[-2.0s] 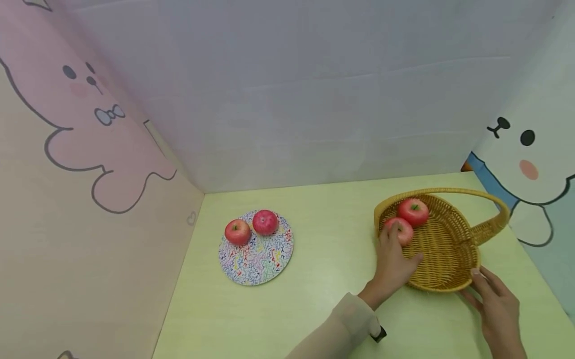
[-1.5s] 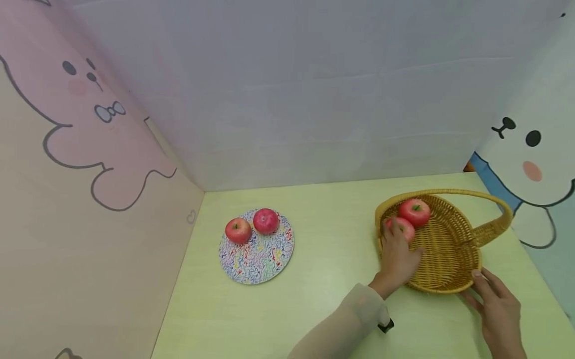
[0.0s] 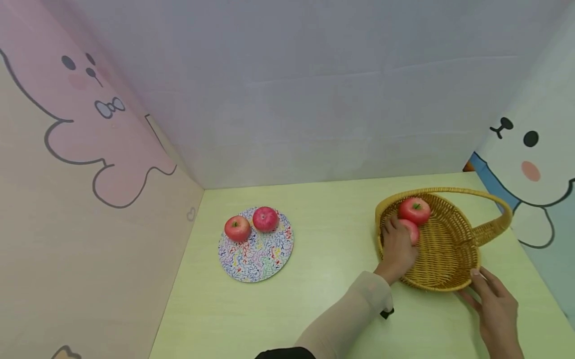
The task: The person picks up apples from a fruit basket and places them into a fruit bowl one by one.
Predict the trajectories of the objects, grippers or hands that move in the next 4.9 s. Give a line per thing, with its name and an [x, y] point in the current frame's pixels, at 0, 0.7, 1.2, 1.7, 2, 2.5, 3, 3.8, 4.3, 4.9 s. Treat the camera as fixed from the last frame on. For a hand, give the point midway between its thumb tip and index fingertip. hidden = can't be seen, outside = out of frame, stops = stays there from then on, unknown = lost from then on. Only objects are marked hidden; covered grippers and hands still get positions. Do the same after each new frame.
pinkish-red apple: [408, 232] [413, 235] [418, 236] [419, 238] [417, 244] [393, 249] [359, 244] [314, 241] [296, 240] [270, 245]
left hand: [404, 230] [407, 235] [417, 235] [423, 238] [420, 244] [398, 250] [363, 245] [315, 239] [296, 238] [270, 242]

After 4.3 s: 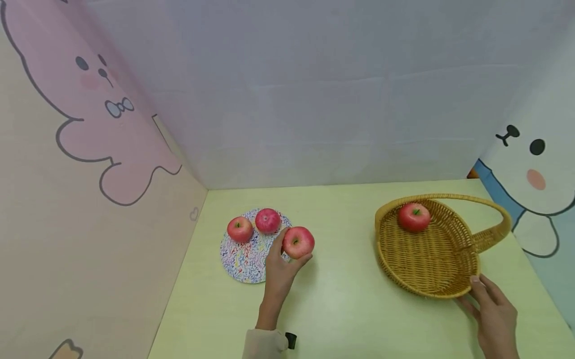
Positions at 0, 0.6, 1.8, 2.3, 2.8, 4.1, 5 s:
pinkish-red apple: [298, 242] [272, 247] [245, 256] stops
left hand: [298, 241] [272, 244] [242, 253] [243, 257] [243, 257] [237, 247] [279, 234]

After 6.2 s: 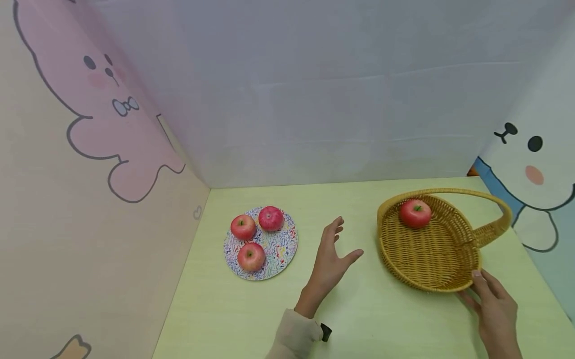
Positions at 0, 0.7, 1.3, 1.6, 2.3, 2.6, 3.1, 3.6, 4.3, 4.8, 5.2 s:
red apple: [415, 214] [415, 214] [415, 214] [415, 214] [415, 214] [415, 214] [415, 214] [415, 213] [415, 213] [418, 214] [431, 223]
left hand: [351, 233] [396, 244] [412, 231] [413, 225] [411, 213] [411, 213] [413, 215] [414, 214] [416, 212] [418, 213] [430, 221]

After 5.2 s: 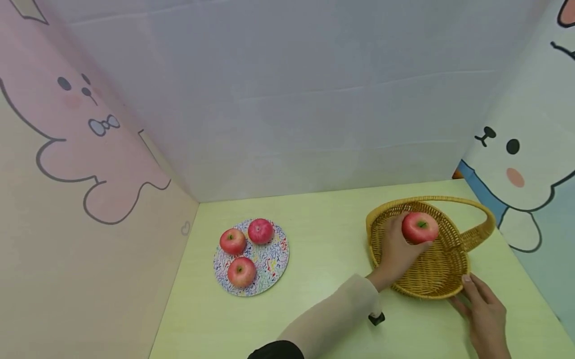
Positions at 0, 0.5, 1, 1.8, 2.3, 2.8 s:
red apple: [420, 228] [420, 253] [395, 261] [309, 250] [278, 255] [274, 260]
left hand: [419, 227] [420, 253] [395, 262] [307, 251] [276, 255] [271, 260]

